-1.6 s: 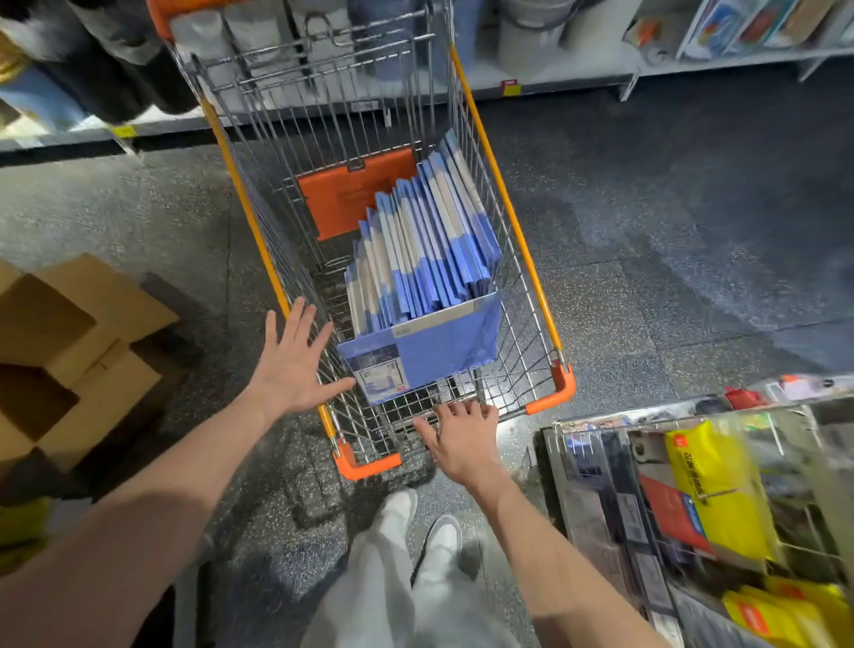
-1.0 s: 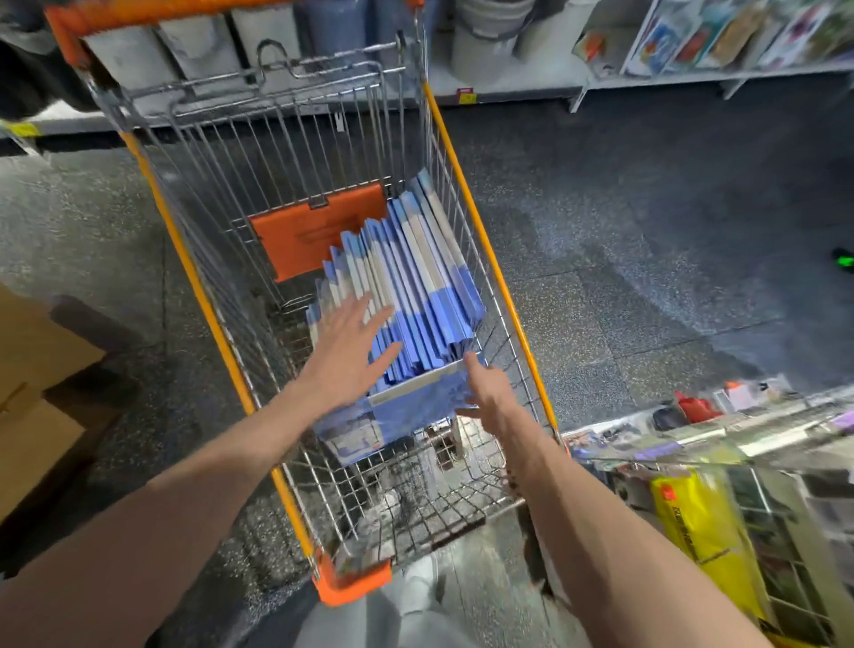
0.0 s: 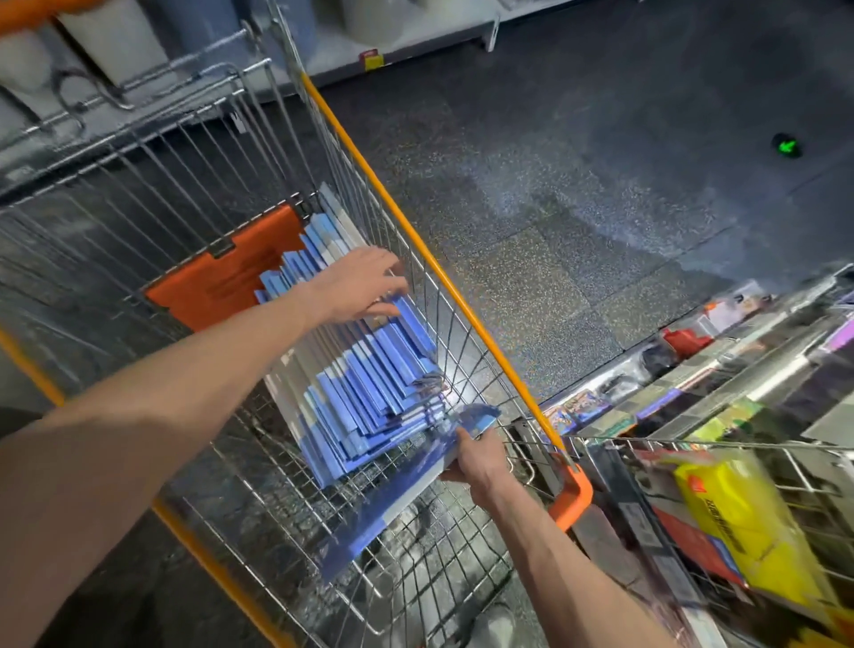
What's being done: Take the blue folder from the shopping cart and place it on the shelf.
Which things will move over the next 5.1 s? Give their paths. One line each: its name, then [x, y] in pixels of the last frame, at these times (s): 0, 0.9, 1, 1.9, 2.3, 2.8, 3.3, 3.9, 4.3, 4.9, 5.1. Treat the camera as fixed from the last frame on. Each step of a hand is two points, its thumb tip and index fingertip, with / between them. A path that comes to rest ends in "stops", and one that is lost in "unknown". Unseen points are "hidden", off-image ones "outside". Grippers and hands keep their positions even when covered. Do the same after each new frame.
blue folder: [403, 488] [404, 551] [416, 575] hidden hidden hidden hidden hidden hidden hidden hidden
blue folder: [374, 267] [366, 329] [355, 341] hidden hidden hidden hidden hidden hidden hidden hidden
left hand: [400, 315]/[399, 292] [400, 342]/[391, 321] [401, 354]/[391, 331] unknown
right hand: [456, 432]/[451, 438] [469, 447]/[462, 446] [488, 462]/[475, 464] unknown

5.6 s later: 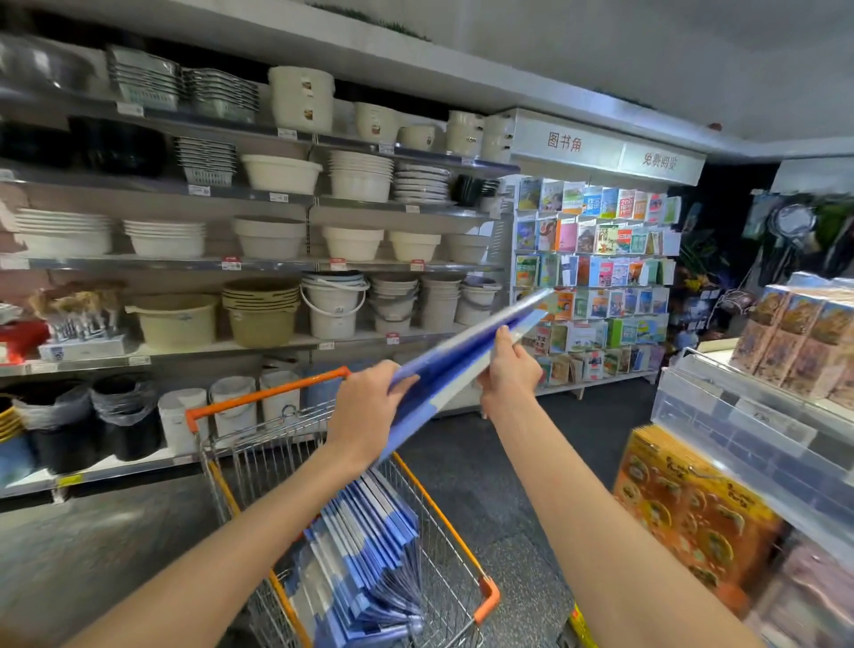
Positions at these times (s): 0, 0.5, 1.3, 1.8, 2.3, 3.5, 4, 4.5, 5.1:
blue folder: [467, 377] [485, 355] [512, 425] [809, 471] hidden hidden hidden hidden hidden
blue folder: [454, 358] [475, 355] [506, 381] [752, 394] hidden hidden hidden hidden hidden
left hand: [409, 372]/[392, 392] [452, 413]/[452, 396] [500, 353]/[496, 364] [688, 325]/[655, 355] unknown
right hand: [496, 332]/[487, 339] [483, 297]/[494, 319] [595, 341]/[611, 358] outside unknown

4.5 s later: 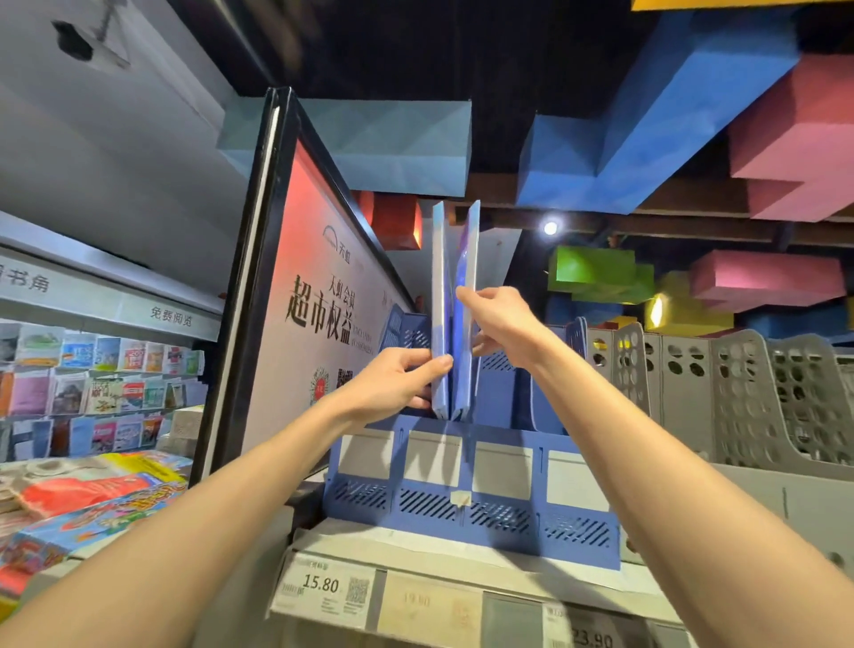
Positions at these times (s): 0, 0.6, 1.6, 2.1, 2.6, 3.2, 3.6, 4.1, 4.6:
blue folder: [467, 314] [488, 309] [438, 343] [444, 344] [425, 341] [506, 361] [506, 361] hidden hidden
blue folder: [442, 314] [471, 308] [427, 343] [435, 346] [422, 342] [462, 339] [462, 339] hidden hidden
left hand: [452, 360]/[448, 382] [451, 374]/[463, 350] [429, 386]/[434, 370] [433, 374]/[430, 356] [421, 366]/[414, 354] [371, 403]/[389, 409] unknown
right hand: [457, 290]/[464, 297] [475, 322]/[460, 314] [434, 362]/[433, 354] [452, 352]/[425, 363] [430, 346]/[409, 361] [443, 378]/[414, 409] unknown

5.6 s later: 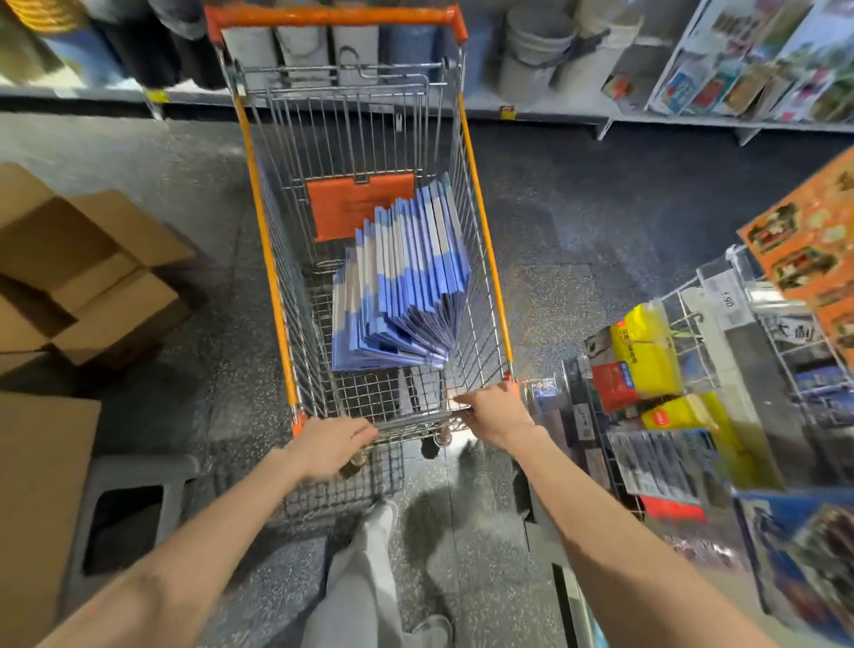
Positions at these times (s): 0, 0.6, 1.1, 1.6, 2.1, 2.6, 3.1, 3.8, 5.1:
shopping cart with orange trim: [371, 247] [310, 286] stops
blue folder: [456, 234] [456, 234] [456, 234] [413, 265] [400, 268] [394, 266] [400, 250] [395, 278] [371, 271]
blue folder: [447, 238] [447, 238] [447, 238] [447, 238] [447, 238] [447, 238] [447, 238] [447, 238] [366, 281]
left hand: [375, 431]/[366, 446] [369, 461]/[362, 438] [415, 319]/[418, 292] [392, 333]/[402, 302] [384, 343]/[394, 307] [381, 297]/[382, 289] [409, 308]/[385, 290] [396, 313]/[385, 280] [377, 312]/[366, 287]
right hand: [461, 410]/[457, 399] [440, 420]/[452, 420] [427, 310]/[437, 305] [410, 316]/[421, 321] [405, 323]/[405, 334] [405, 317]/[401, 334] [425, 296]/[422, 307] [411, 317]/[410, 328] [388, 330]/[391, 336]

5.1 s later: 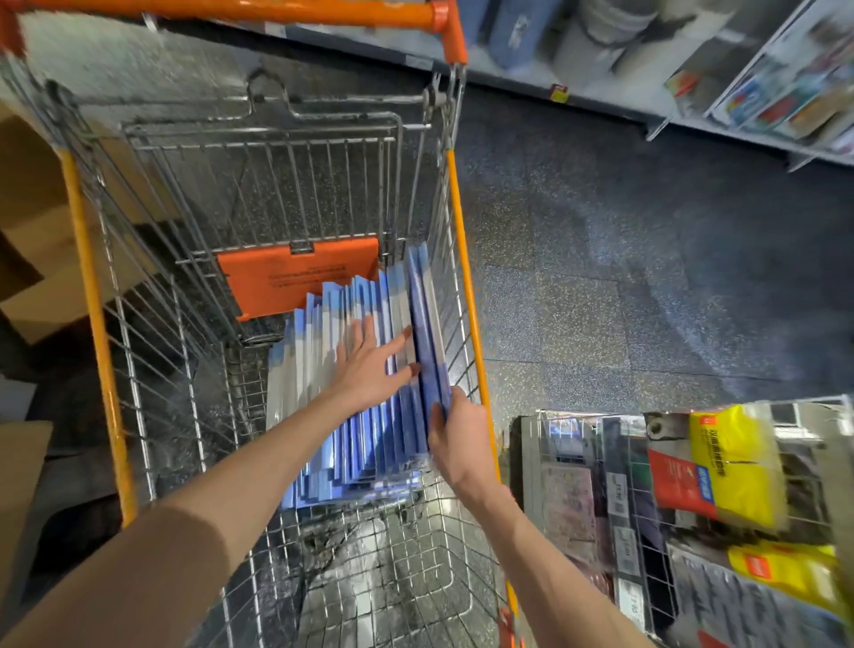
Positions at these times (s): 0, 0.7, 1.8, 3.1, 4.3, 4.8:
blue folder: [435, 334] [748, 521] hidden hidden hidden hidden
blue folder: [422, 341] outside hidden hidden hidden hidden
left hand: [419, 362]/[407, 322] [588, 385]/[586, 421] unknown
right hand: [439, 402]/[439, 407] outside unknown

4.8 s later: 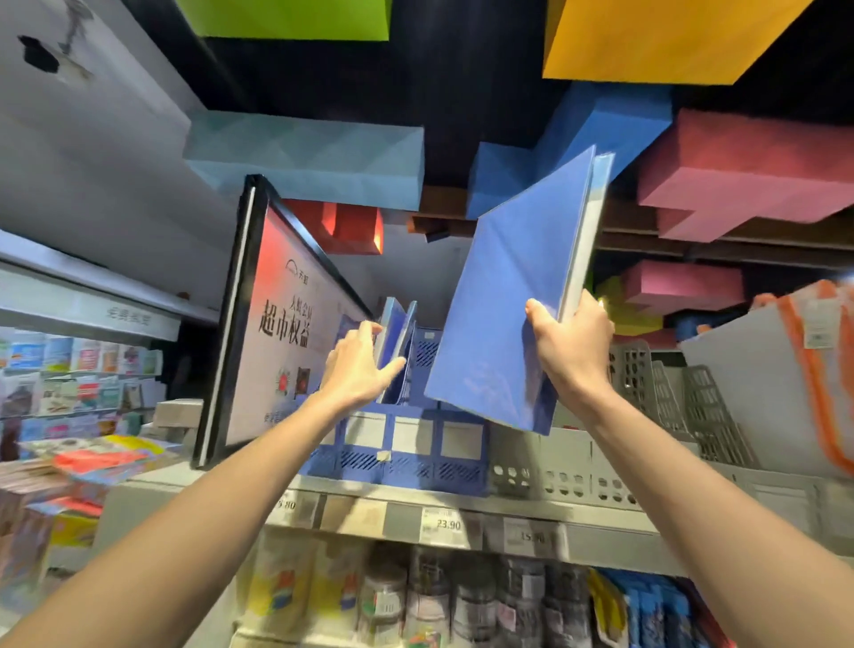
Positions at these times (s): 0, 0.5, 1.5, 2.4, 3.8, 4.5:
blue folder: [531, 297] [450, 310] [408, 322] [399, 335] [383, 350] [398, 347]
blue folder: [510, 294] [433, 308] [393, 322] [385, 333] [375, 349] [389, 346]
left hand: [403, 359]/[377, 331] [390, 354]/[369, 318] [389, 358]/[369, 323] [384, 375]/[370, 321] [375, 373]/[364, 323] [341, 380]/[341, 382]
right hand: [537, 301]/[542, 305] [446, 312]/[451, 317] [385, 314]/[396, 342] [392, 352]/[387, 351] [380, 361]/[384, 371] [388, 375]/[380, 386]

